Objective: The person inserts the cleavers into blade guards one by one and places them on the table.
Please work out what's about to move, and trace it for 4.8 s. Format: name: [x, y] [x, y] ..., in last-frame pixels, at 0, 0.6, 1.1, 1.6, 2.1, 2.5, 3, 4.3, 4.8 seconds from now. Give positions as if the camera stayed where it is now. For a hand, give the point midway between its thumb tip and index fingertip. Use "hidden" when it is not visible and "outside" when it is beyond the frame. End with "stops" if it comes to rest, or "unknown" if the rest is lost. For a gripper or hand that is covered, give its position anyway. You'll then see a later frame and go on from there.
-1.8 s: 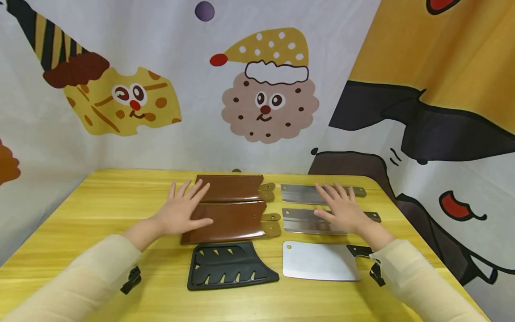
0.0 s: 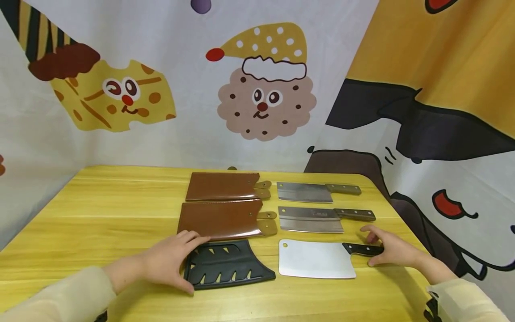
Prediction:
black plastic blade guard: [224, 265] [223, 265] [221, 256] [223, 243] [220, 240] [218, 238] [218, 240] [244, 240] [242, 248]
black-handled cleaver: [327, 258] [328, 255] [333, 243] [326, 235] [327, 236] [327, 234] [325, 238] [309, 238] [310, 240]
left hand: [205, 265] [206, 266] [203, 259] [205, 243] [202, 240] [200, 240] [201, 240] [226, 237] [223, 248]
right hand: [365, 249] [373, 252] [382, 242] [375, 233] [376, 233] [376, 231] [375, 232] [355, 226] [357, 227]

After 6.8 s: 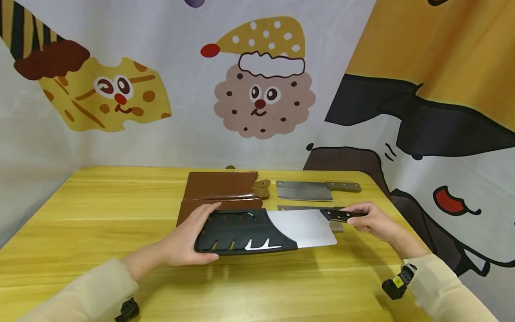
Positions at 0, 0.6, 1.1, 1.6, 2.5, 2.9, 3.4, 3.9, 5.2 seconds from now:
black plastic blade guard: [239, 232] [251, 234] [251, 250] [244, 267] stops
black-handled cleaver: [299, 227] [270, 232] [271, 246] [263, 263] stops
brown leather blade sheath: [227, 206] [227, 206] [227, 206] [227, 206] [227, 206] [227, 206] [228, 216] [228, 219] [230, 208]
left hand: [223, 229] [233, 233] [233, 253] [227, 270] [200, 217] [195, 215] [193, 222] [192, 224] [202, 210]
right hand: [345, 219] [318, 223] [316, 236] [311, 253] [346, 210] [354, 209] [353, 215] [358, 217] [362, 207]

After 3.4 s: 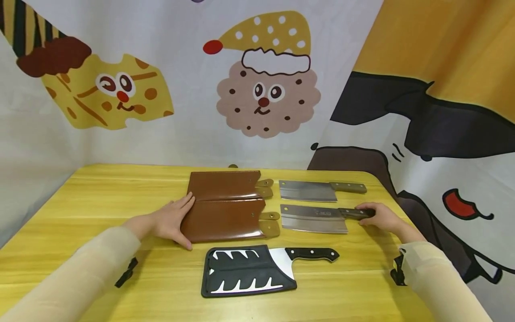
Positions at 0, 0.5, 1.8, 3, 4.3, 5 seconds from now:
brown leather blade sheath: [226, 220] [226, 223] [230, 210] [251, 204] [246, 217] [243, 225]
dark wood-handled cleaver: [321, 219] [323, 220] [323, 211] [292, 204] [265, 215] [261, 221]
left hand: [194, 222] [194, 223] [203, 210] [223, 204] [220, 217] [215, 186]
right hand: [358, 217] [363, 219] [368, 209] [336, 198] [294, 211] [310, 190]

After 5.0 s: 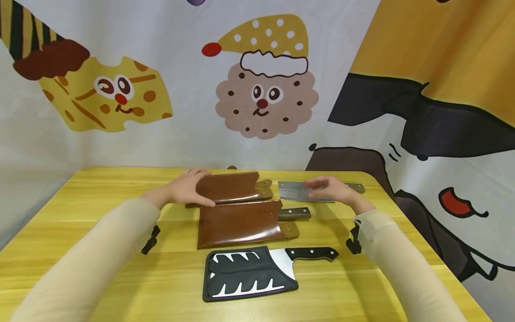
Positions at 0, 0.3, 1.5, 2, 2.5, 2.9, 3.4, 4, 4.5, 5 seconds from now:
brown leather blade sheath: [228, 188] [228, 188] [233, 182] [231, 180] [231, 179] [235, 179] [237, 179] [246, 181] [255, 182] [259, 183]
light wood-handled cleaver: [306, 191] [306, 191] [311, 186] [311, 186] [317, 178] [316, 181] [314, 183] [302, 182] [286, 181] [276, 180]
left hand: [214, 188] [214, 183] [207, 189] [211, 189] [211, 185] [214, 184] [216, 182] [223, 182] [229, 182] [234, 182]
right hand: [309, 190] [326, 182] [347, 191] [351, 192] [360, 185] [360, 184] [357, 184] [344, 178] [328, 174] [317, 172]

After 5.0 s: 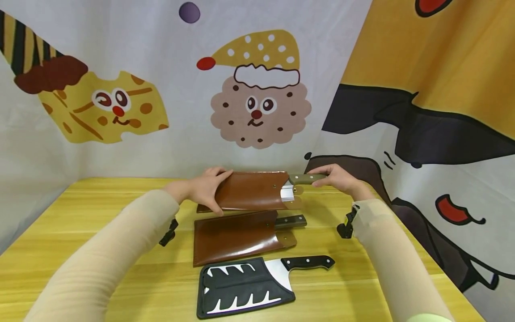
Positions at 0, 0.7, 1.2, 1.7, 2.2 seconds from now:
light wood-handled cleaver: [269, 188] [266, 187] [262, 184] [257, 188] [255, 189]
right hand: [312, 180] [309, 176] [296, 179] [292, 184] [285, 186]

